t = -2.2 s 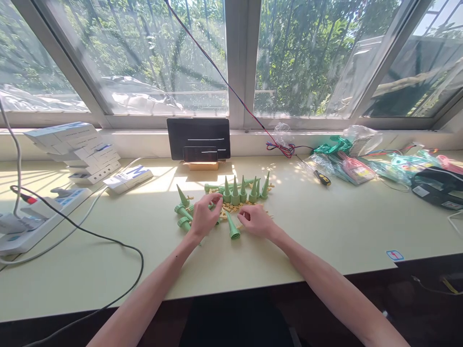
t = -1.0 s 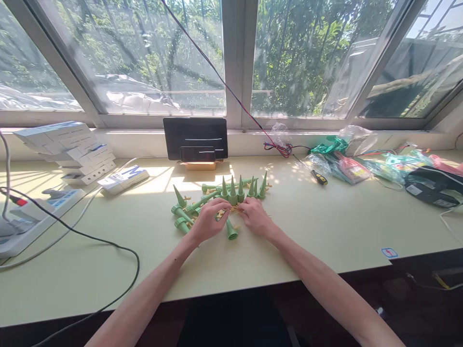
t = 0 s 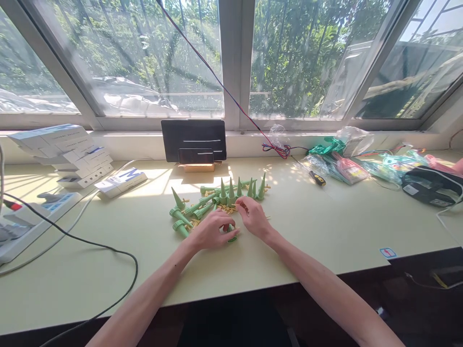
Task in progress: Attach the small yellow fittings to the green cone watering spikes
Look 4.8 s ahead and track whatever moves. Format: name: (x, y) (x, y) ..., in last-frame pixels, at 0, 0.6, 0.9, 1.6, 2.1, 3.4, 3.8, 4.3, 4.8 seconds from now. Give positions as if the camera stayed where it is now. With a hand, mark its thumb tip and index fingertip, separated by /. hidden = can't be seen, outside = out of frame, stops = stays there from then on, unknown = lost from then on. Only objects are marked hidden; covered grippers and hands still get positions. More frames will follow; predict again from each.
green cone watering spike: (229, 230) (230, 229) (230, 224) (226, 214) stops
left hand: (238, 231)/(235, 232) (238, 232)/(237, 231) (238, 231)/(236, 228) (227, 209)/(229, 207) (226, 208)/(227, 206) (225, 208)/(230, 205) (225, 208)/(231, 206) stops
right hand: (239, 205)/(236, 208) (238, 205)/(236, 208) (239, 204)/(236, 207) (239, 203)/(235, 205) (239, 203)/(235, 206) (234, 208)/(233, 211) (234, 207)/(236, 215) (232, 209)/(233, 213) (232, 210)/(235, 219)

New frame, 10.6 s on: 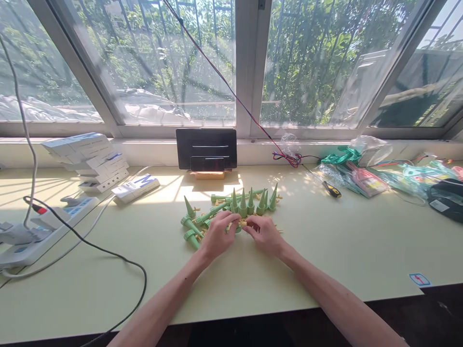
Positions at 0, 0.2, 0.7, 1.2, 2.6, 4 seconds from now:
right hand: (244, 226)/(245, 231) (244, 226)/(255, 236) (243, 226)/(245, 231) (245, 225)/(245, 229) (243, 226)/(243, 229) (243, 226)/(250, 234)

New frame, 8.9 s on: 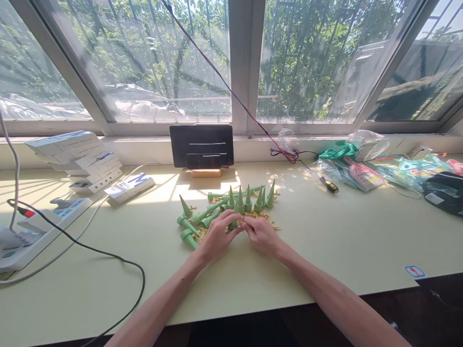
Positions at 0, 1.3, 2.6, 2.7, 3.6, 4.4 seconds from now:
green cone watering spike: (232, 226) (230, 228) (234, 222) (233, 222) (221, 228) (221, 228)
left hand: (241, 226)/(244, 220) (238, 226)/(243, 213) (241, 224)/(246, 215) (240, 222)/(244, 214) (199, 203)/(206, 193) (199, 206)/(206, 201)

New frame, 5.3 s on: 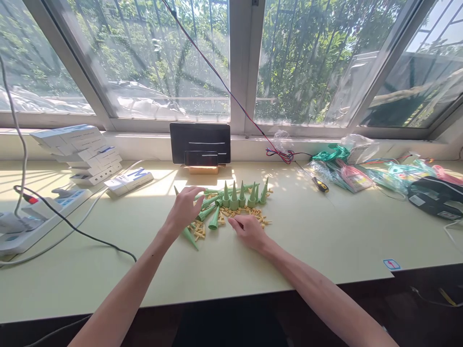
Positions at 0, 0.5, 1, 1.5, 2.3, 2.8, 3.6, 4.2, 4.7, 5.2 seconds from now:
green cone watering spike: hidden hidden hidden hidden (222, 195) (218, 168) (157, 75) (217, 206) (217, 203) (221, 203)
left hand: (204, 196)/(208, 191) (228, 194)/(226, 191) (230, 194)/(226, 197) (230, 191)/(227, 195) (229, 189)/(229, 190) (223, 170)/(220, 173) (165, 76)/(168, 93) (227, 203)/(223, 206) (222, 207)/(220, 209) (225, 209)/(226, 205)
right hand: (230, 219)/(241, 231) (230, 218)/(241, 231) (230, 219)/(241, 231) (230, 219)/(242, 230) (230, 220)/(241, 231) (229, 220)/(240, 232) (228, 226)/(237, 237) (227, 227)/(236, 238) (240, 215)/(241, 222) (246, 210)/(243, 210)

